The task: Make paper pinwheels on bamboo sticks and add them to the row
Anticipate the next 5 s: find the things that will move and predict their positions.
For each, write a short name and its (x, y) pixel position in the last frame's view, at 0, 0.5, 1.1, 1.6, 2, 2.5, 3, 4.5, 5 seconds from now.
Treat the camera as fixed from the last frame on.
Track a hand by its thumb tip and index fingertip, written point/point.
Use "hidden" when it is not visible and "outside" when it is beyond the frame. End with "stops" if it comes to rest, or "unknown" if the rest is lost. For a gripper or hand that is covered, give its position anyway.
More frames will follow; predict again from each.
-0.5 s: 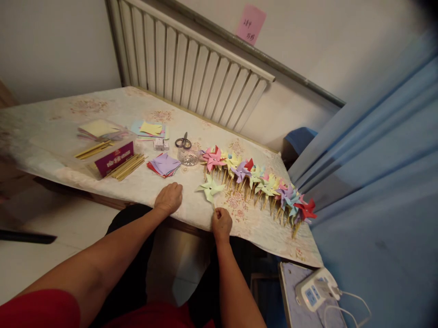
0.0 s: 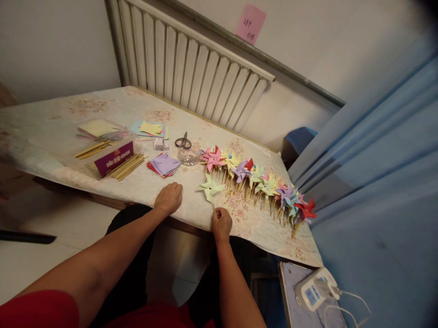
left hand: (179, 192)/(180, 193) (179, 192)/(180, 193) (179, 192)/(180, 192) (179, 192)/(180, 193) (179, 192)/(180, 193) (179, 192)/(180, 193) (179, 192)/(180, 192) (212, 181)/(214, 181) (211, 181)/(213, 181)

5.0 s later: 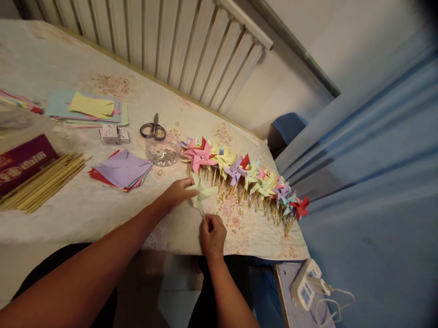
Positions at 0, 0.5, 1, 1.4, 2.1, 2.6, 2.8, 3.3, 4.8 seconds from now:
light green paper pinwheel on a bamboo stick: (201, 191) (200, 191) (201, 192) (202, 193) (208, 174) stops
right hand: (207, 220)/(203, 223) (207, 220)/(203, 223) (207, 220)/(202, 222) (208, 219)/(203, 222) (206, 203)/(203, 203) (202, 199)/(199, 196) stops

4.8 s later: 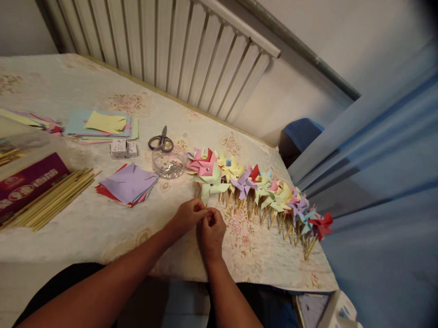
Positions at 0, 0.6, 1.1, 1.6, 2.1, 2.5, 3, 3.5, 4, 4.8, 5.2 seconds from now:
light green paper pinwheel on a bamboo stick: (211, 186) (211, 186) (211, 186) (212, 186) (211, 185) (211, 184) (208, 185) (229, 182) (227, 176) stops
left hand: (208, 211)/(203, 213) (207, 212)/(203, 213) (207, 211)/(202, 213) (207, 211)/(202, 212) (207, 211)/(202, 212) (206, 211)/(202, 211) (206, 211)/(202, 211) (205, 212)/(200, 213) (200, 210)/(196, 213) stops
right hand: (206, 215)/(203, 213) (205, 215)/(202, 213) (205, 215)/(202, 212) (205, 215)/(202, 212) (205, 215)/(203, 212) (205, 216)/(203, 215) (206, 216)/(203, 217) (218, 211)/(215, 213) (217, 204)/(215, 205) stops

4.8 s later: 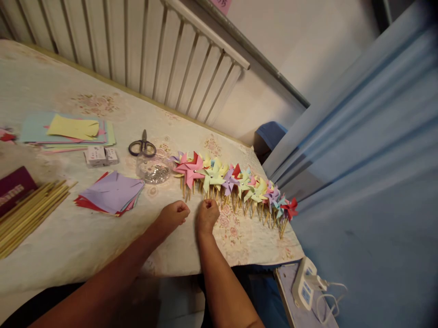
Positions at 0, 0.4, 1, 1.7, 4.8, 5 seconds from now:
lavender paper square with diagonal cuts: (112, 191) (112, 191) (112, 191) (112, 191) (181, 216) (179, 220)
right hand: (206, 203)/(203, 203) (206, 204)/(202, 203) (207, 202)/(203, 202) (211, 201)/(209, 205) (194, 215)/(198, 213) (193, 221)/(197, 219)

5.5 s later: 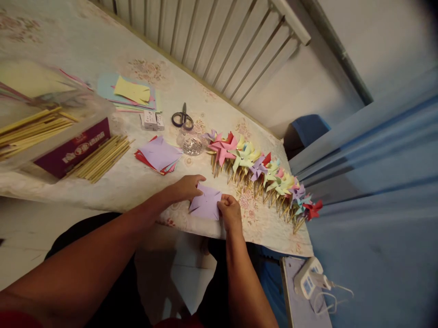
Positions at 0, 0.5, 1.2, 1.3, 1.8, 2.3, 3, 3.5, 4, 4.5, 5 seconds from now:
lavender paper square with diagonal cuts: (205, 202) (205, 205) (196, 198) (196, 197) (195, 200) (199, 204) (199, 198) (201, 203) (202, 208) stops
left hand: (201, 194)/(207, 181) (196, 187)/(201, 180) (194, 183)/(196, 181) (185, 186)/(186, 186) (179, 188)/(180, 186) (179, 187)/(179, 187) (220, 205)/(221, 192) (215, 208)/(214, 191) (203, 211)/(207, 195) stops
right hand: (219, 203)/(219, 198) (220, 196)/(219, 185) (188, 203)/(196, 184) (188, 203)/(196, 184) (187, 205)/(199, 185) (193, 218)/(204, 196) (194, 220)/(198, 198) (193, 222)/(203, 195) (191, 222)/(206, 196) (193, 225)/(209, 200) (194, 224)/(208, 197)

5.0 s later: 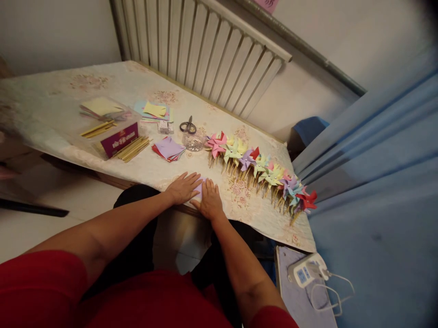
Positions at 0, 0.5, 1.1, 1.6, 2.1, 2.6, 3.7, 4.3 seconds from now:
lavender paper square with diagonal cuts: (199, 190) (199, 189) (199, 189) (200, 189) (194, 179) (199, 195) (199, 190) (198, 190)
left hand: (198, 192)/(203, 182) (198, 192)/(202, 182) (197, 192)/(202, 181) (201, 191)/(204, 180) (212, 190)/(214, 181) (206, 191)/(208, 181) (199, 193)/(203, 182) (199, 194)/(204, 182)

